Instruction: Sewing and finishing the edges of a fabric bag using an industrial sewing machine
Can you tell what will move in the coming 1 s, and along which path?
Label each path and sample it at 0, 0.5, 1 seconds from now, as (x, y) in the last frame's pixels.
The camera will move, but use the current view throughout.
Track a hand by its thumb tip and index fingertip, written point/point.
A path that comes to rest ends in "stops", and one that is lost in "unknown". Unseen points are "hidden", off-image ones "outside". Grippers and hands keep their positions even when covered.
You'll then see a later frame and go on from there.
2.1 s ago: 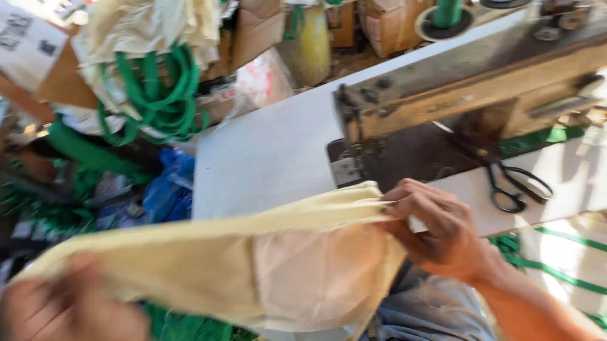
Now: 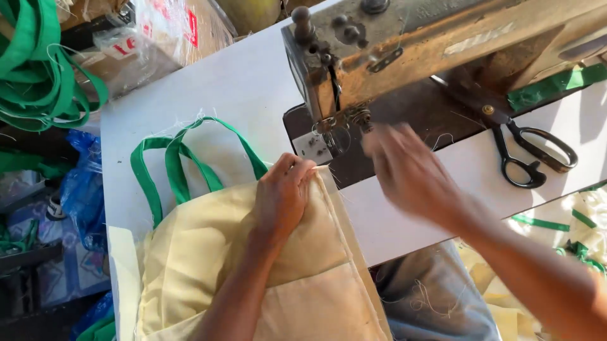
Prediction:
cream fabric bag with green handles: (261, 270) (245, 265) (246, 252)
right hand: (379, 162)/(373, 153) (333, 166)/(310, 159) (334, 170)/(332, 141)

